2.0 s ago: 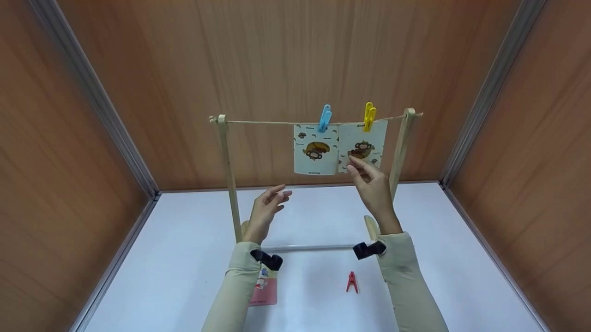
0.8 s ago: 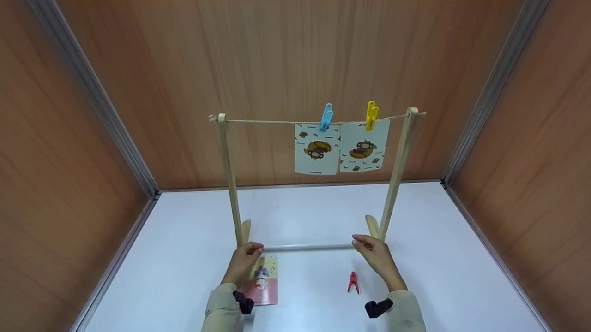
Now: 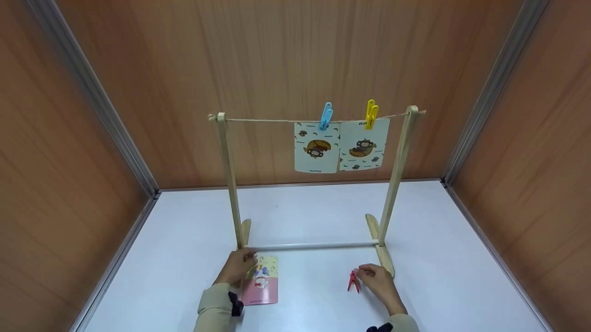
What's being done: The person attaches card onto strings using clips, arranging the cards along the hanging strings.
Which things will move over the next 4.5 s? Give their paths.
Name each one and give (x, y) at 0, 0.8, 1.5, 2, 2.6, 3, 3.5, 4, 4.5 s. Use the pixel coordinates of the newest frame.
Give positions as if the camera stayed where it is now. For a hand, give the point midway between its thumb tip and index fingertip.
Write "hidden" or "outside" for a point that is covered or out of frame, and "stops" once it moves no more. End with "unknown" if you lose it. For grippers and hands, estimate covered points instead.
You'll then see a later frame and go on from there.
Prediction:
left hand: (252, 257) (253, 263) (256, 266) (257, 270) (256, 271) (256, 271) (254, 270) (253, 267) (253, 261)
right hand: (353, 270) (348, 281) (347, 284) (347, 285) (346, 286) (346, 286) (347, 286) (351, 282) (351, 276)

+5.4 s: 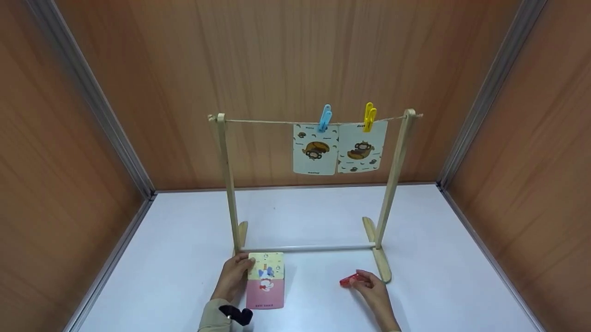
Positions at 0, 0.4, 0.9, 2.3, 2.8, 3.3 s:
pink and yellow cartoon card: (266, 280) (267, 273) (266, 245) (271, 185) (269, 171) (270, 161)
red clothespin: (350, 280) (347, 276) (339, 258) (311, 180) (303, 153) (295, 133)
left hand: (249, 257) (249, 250) (247, 226) (250, 166) (246, 151) (246, 138)
right hand: (350, 275) (345, 270) (337, 252) (312, 174) (306, 148) (298, 126)

